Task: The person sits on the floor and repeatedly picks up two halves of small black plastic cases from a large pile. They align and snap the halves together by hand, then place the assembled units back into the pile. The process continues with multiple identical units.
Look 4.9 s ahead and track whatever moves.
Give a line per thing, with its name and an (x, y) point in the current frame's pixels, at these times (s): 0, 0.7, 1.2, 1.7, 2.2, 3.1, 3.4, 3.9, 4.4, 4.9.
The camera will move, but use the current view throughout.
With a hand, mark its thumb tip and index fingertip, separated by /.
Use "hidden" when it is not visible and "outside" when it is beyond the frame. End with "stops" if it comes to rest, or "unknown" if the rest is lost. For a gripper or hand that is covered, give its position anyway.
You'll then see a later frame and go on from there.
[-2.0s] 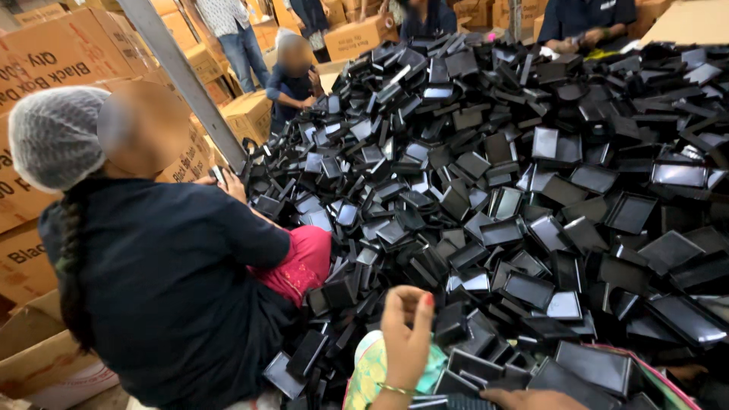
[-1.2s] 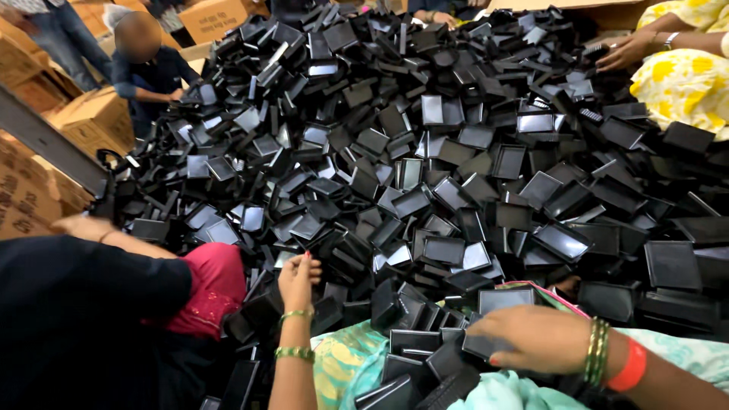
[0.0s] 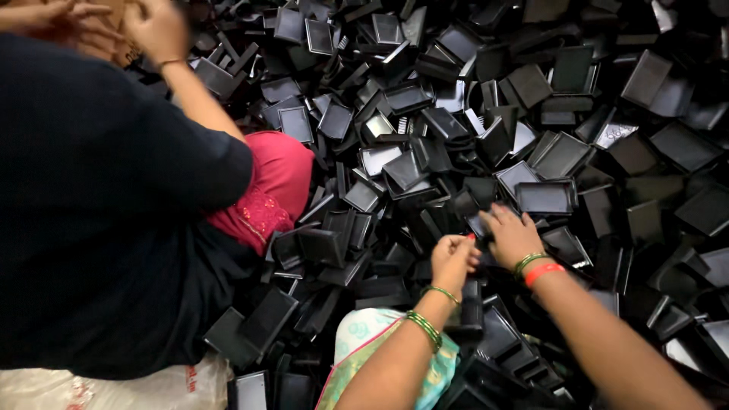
black plastic case half: (480, 227) (459, 236) (483, 231) (474, 231) (475, 253) (457, 243) (460, 247) (454, 238) (464, 252) (459, 253)
black plastic case half: hidden hidden (568, 104) (568, 98) (575, 158) (552, 186) (566, 196) (585, 196) (480, 251) (473, 254)
left hand: (472, 232)/(471, 235) (478, 227)/(466, 229) (504, 227)/(492, 230) (494, 224)/(482, 227) (475, 220)/(473, 230) (454, 210)/(464, 218) (462, 211)/(472, 220) (454, 203)/(472, 224) (454, 215)/(488, 224) (451, 210)/(483, 226)
right hand: (486, 244)/(474, 202) (487, 234)/(475, 218) (545, 108)/(584, 73) (538, 125)/(560, 98) (563, 178)/(592, 155) (520, 200)/(555, 205) (534, 193)/(578, 184) (553, 196)/(591, 167) (465, 288)/(473, 213) (463, 292)/(470, 219)

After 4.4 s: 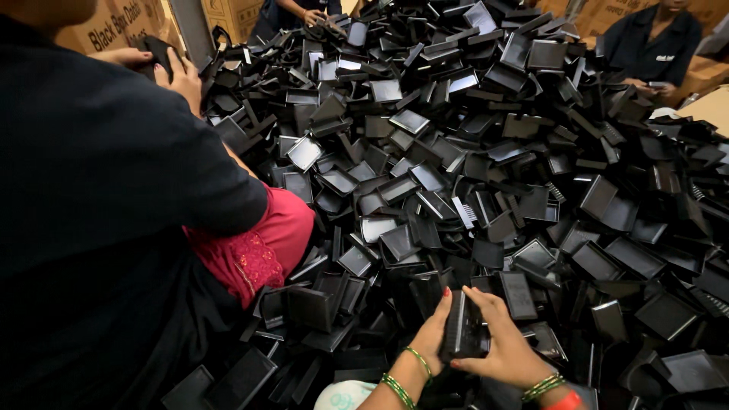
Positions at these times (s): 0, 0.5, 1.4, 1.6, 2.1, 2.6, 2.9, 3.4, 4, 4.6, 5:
black plastic case half: (454, 325) (449, 325) (454, 349) (455, 347) (461, 347) (463, 350) (466, 348) (459, 346) (462, 315) (467, 324) (468, 332)
black plastic case half: (469, 326) (463, 328) (469, 352) (470, 349) (474, 349) (476, 353) (480, 351) (473, 349) (471, 318) (474, 326) (472, 333)
left hand: (447, 286)/(477, 299) (444, 281)/(472, 301) (463, 299)/(482, 318) (456, 296)/(480, 320) (458, 298)/(482, 319) (456, 303)/(483, 322) (457, 305)/(484, 326) (451, 302)/(479, 323) (471, 315)/(462, 294) (453, 322)/(473, 302) (456, 302)/(444, 323)
right hand: (454, 365)/(465, 286) (451, 369)/(462, 291) (463, 383)/(465, 298) (463, 382)/(463, 298) (465, 383)/(465, 301) (471, 392)/(464, 305) (473, 391)/(470, 304) (465, 388)/(463, 303) (464, 356)/(470, 298) (471, 362)/(480, 305) (474, 343)/(476, 317)

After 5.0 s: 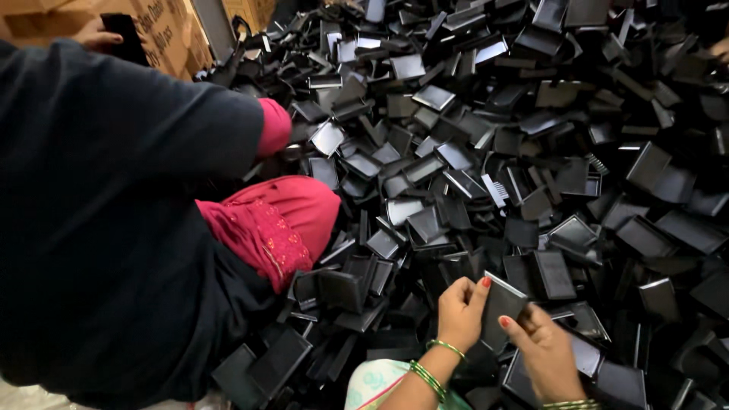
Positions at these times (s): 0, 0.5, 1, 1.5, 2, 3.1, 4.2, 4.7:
black plastic case half: (500, 312) (497, 327) outside hidden hidden hidden hidden hidden
black plastic case half: (503, 313) (500, 329) outside hidden hidden hidden hidden hidden
black plastic case half: (554, 274) (554, 274) (554, 274) (550, 263) (467, 292) (470, 299) stops
black plastic case half: hidden hidden (517, 270) (517, 270) (504, 280) (481, 293) stops
left hand: (487, 282)/(474, 303) (483, 287)/(483, 289) (440, 261)/(479, 283) (467, 275)/(475, 288) (442, 262)/(478, 270) (454, 267)/(480, 272) (446, 266)/(469, 270) (451, 270)/(467, 269)
right hand: (507, 322)/(508, 297) (498, 332)/(493, 316) outside (522, 256)/(563, 230) (484, 278)/(474, 287) (476, 283)/(484, 266) (464, 304)/(481, 268) (469, 309)/(487, 269)

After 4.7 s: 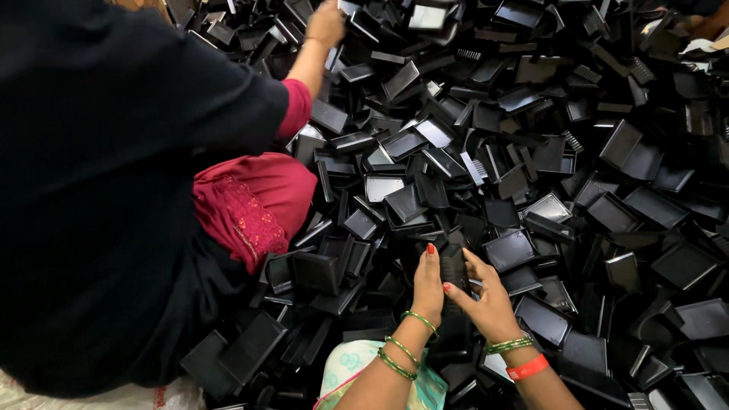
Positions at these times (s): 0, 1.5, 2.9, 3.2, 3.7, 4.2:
black plastic case half: (447, 277) (437, 268) (453, 267) (448, 265) (464, 286) (505, 336)
black plastic case half: (457, 273) (507, 253) (464, 266) (459, 264) (468, 288) (505, 334)
left hand: (428, 249)/(444, 247) (420, 247)/(441, 250) (433, 251)/(457, 251) (431, 250)/(463, 249) (462, 258)/(471, 264) (511, 326)/(510, 321)
right hand: (445, 288)/(463, 248) (496, 274)/(516, 240) (450, 282)/(469, 245) (439, 271)/(454, 234) (476, 253)/(489, 239) (497, 299)/(514, 296)

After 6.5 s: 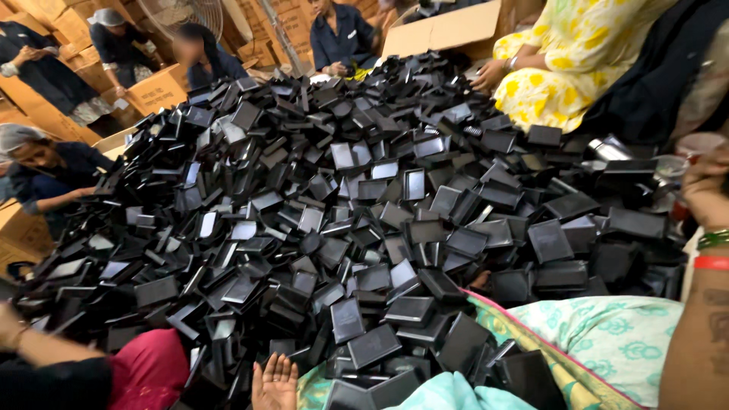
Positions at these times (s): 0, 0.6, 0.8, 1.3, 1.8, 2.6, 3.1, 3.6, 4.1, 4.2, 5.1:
black plastic case half: hidden (726, 181) (723, 182) (633, 164) (447, 340) (441, 358) (441, 358) (441, 358) (441, 358) hidden hidden
black plastic case half: hidden (728, 182) (725, 183) (637, 164) (449, 338) (442, 357) (442, 357) (442, 357) (442, 357) hidden hidden
black plastic case half: hidden hidden hidden hidden hidden hidden hidden hidden (350, 268) (353, 267) (324, 308)
left hand: (241, 338)/(274, 322) (240, 342)/(274, 328) (240, 345)/(272, 330) (220, 368)/(295, 327) (281, 345)/(353, 342) (273, 342)/(291, 328) (265, 338)/(290, 326) (288, 296)/(295, 294) (367, 268)/(344, 257) (367, 265)/(350, 261) (279, 309)/(308, 288)
right hand: outside outside outside (631, 141)/(597, 158) (419, 312)/(413, 336) (441, 298)/(448, 284) (457, 305)/(466, 297) (472, 311)/(476, 298) (480, 314)/(484, 299) (480, 314)/(486, 300) (417, 195)/(435, 188)

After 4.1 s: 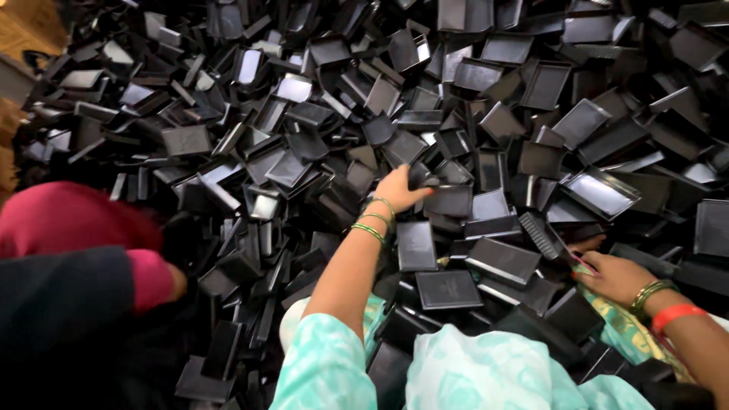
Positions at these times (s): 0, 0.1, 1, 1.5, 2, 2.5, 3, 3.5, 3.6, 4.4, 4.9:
black plastic case half: (419, 177) (422, 175) (371, 209) (370, 201) (362, 188) (386, 188) (390, 202) (386, 209) (383, 210) (401, 212) hidden
black plastic case half: hidden hidden (554, 83) (529, 91) (407, 199) (392, 182) (393, 196) (390, 204) (386, 205) (404, 212) hidden
left hand: (442, 184)/(414, 160) (440, 178)/(419, 166) (320, 196)/(357, 182) (323, 186)/(367, 176) (363, 179)/(376, 178) (369, 185)/(394, 176) (365, 190)/(393, 181) (363, 193)/(393, 188) (360, 196)/(391, 189) (375, 190)/(389, 195) (364, 186)/(382, 192)
right hand: (558, 273)/(564, 255) (558, 272)/(566, 257) (530, 99)/(556, 93) (518, 94)/(538, 90) (418, 211)/(418, 199) (381, 205)/(385, 159) (384, 199)/(384, 166) (377, 200)/(379, 171) (373, 206)/(377, 175) (415, 223)/(415, 195) (420, 176)/(414, 163)

